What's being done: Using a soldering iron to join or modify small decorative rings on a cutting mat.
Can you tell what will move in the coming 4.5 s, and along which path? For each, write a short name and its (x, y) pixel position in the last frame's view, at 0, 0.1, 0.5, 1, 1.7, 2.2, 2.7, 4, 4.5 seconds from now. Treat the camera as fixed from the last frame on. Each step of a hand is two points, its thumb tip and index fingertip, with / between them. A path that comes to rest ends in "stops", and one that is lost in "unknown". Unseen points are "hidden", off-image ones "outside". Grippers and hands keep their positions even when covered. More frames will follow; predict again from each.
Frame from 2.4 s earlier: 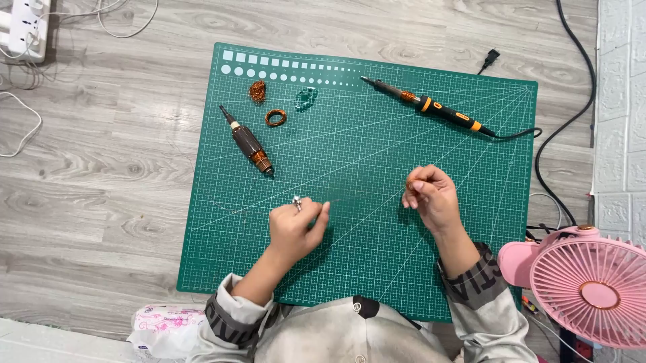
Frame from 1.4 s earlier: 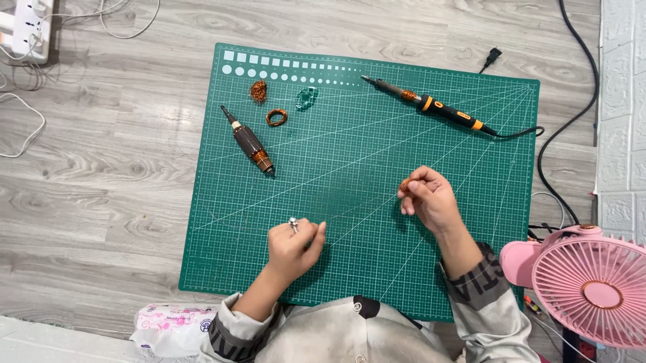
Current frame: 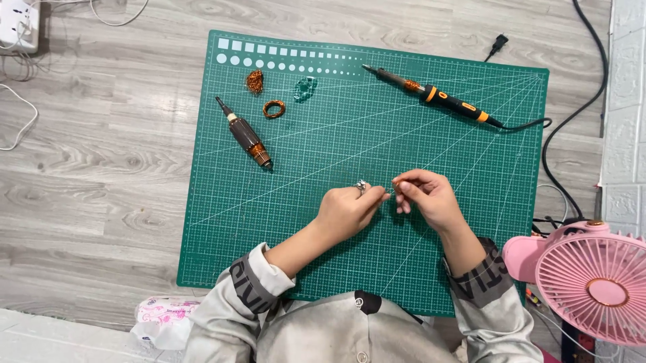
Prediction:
thin copper wire coil: (398, 188) (397, 188) (400, 188) (405, 206) (407, 214) (408, 209) (405, 209) (410, 203) (399, 199)
left hand: (382, 194)/(381, 194) (382, 196)/(381, 196) (386, 207)/(381, 207) (379, 202)/(375, 205) (390, 203)/(389, 212) (396, 216)/(401, 204) (394, 213)/(395, 207) (380, 202)/(386, 199) (383, 196)/(380, 196)
right hand: (401, 183)/(395, 179) (403, 184)/(396, 180) (406, 184)/(399, 179) (413, 202)/(405, 199) (407, 218)/(410, 223) (408, 209)/(409, 217) (405, 204)/(411, 213) (415, 198)/(426, 201) (406, 200)/(411, 195)

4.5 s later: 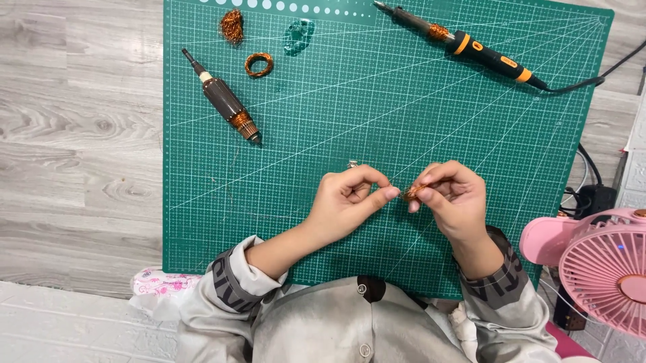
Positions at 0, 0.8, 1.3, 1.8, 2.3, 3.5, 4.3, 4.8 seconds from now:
left hand: (393, 194)/(390, 192) (387, 197)/(385, 201) (398, 202)/(396, 185) (390, 190)/(392, 189) (391, 197)/(400, 189) (389, 194)/(388, 200) (389, 193)/(397, 190) (386, 182)/(391, 179)
right hand: (420, 189)/(427, 183) (430, 193)/(437, 172) (413, 201)/(420, 186) (414, 191)/(419, 182) (436, 204)/(398, 181) (421, 190)/(412, 196) (410, 192)/(405, 192) (399, 196)/(404, 189)

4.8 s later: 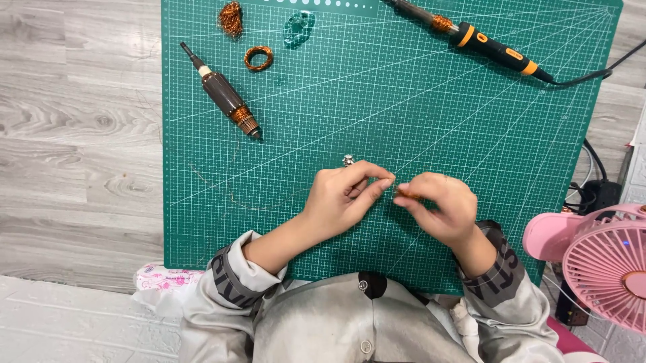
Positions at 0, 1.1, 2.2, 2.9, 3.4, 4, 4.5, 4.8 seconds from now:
thin copper wire coil: (406, 194) (407, 186) (422, 182) (519, 135) (503, 125) (463, 160) (476, 158) (479, 164)
left hand: (385, 180)/(391, 177) (379, 177)/(383, 175) (384, 187)/(386, 189) (352, 161)/(350, 158) (342, 188)/(346, 187) (350, 209)/(325, 214) (311, 189)/(294, 207) (300, 197)/(271, 209)
right hand: (399, 194)/(403, 187) (414, 185)/(417, 182) (427, 176)/(418, 181) (543, 134)/(521, 137) (526, 118)/(504, 125) (366, 188)/(379, 186) (396, 172)/(412, 192) (391, 173)/(414, 191)

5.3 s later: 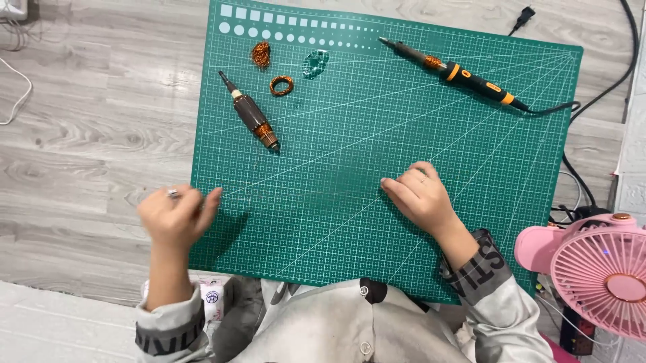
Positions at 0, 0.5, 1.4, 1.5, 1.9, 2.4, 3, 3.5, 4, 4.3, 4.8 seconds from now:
thin copper wire coil: (382, 186) (393, 189) (391, 215) (389, 213) (378, 183) (357, 180) (439, 186) (387, 200) (407, 175) (421, 164) (421, 172)
left hand: (220, 189)/(194, 210) (175, 174)/(160, 205) (375, 207)/(357, 219) (371, 206)/(353, 219) (309, 184)/(306, 194) (287, 185)/(280, 203) (351, 219)/(336, 234) (273, 210)/(259, 236) (214, 211)/(209, 238) (190, 212)/(187, 232) (123, 204)/(132, 235)
right hand: (385, 182)/(383, 180) (383, 192)/(386, 185) (392, 198)/(406, 211) (397, 195)/(412, 213) (460, 170)/(474, 198) (457, 155)/(461, 187) (345, 226)/(343, 205) (385, 199)/(391, 192) (422, 167)/(428, 162) (440, 153)/(449, 155) (432, 173)/(436, 172)

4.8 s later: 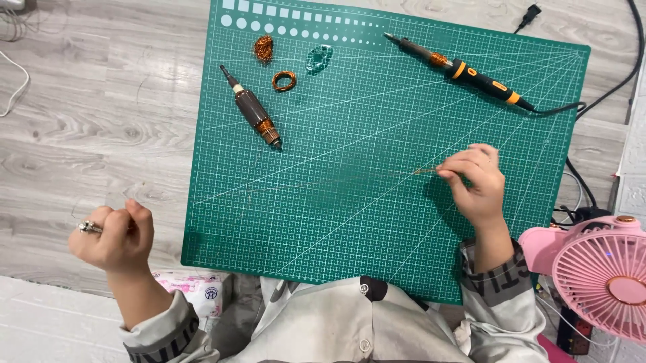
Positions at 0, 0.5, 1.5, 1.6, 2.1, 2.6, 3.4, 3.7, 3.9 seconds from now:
thin copper wire coil: (424, 170) (408, 165) (396, 194) (394, 194) (395, 205) (414, 191) (372, 204) (376, 190) (374, 188)
left hand: (122, 199)/(131, 231) (99, 203)/(118, 232) (384, 197)/(382, 193) (385, 201)/(381, 200) (400, 209)/(392, 203) (373, 212)/(353, 229) (313, 200)/(297, 217) (288, 202)/(275, 222) (290, 202)/(276, 223)
right hand: (435, 171)/(438, 171) (450, 152)/(451, 160) (427, 176)/(421, 179) (430, 165)/(458, 139) (400, 190)/(388, 201) (459, 160)/(446, 172) (427, 195)/(448, 210) (477, 170)/(458, 194) (471, 170)/(444, 180)

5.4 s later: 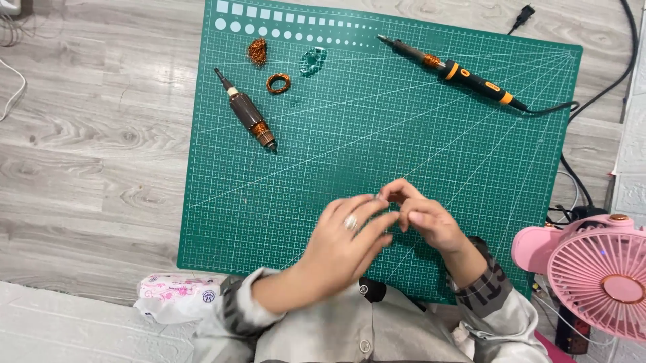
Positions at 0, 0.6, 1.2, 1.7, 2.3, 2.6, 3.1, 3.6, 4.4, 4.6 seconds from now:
thin copper wire coil: (394, 215) (395, 228) (404, 192) (396, 193) (381, 202) (421, 185) (376, 179) (350, 218) (367, 207) (373, 198)
left hand: (390, 238)/(395, 213) (395, 217)/(397, 217) (370, 212)/(365, 232) (350, 205)/(340, 223) (352, 212)/(341, 229) (341, 209)/(328, 229) (285, 202)/(282, 211) (321, 225)/(310, 239) (298, 212)/(284, 232) (305, 220)/(284, 244)
right hand: (411, 216)/(407, 233) (407, 213)/(398, 223) (437, 183)/(430, 193) (427, 203)/(432, 200) (385, 205)/(381, 202) (452, 169)/(438, 172) (523, 151)/(513, 155) (362, 215)/(361, 213) (394, 203)/(386, 201) (401, 185)/(394, 182)

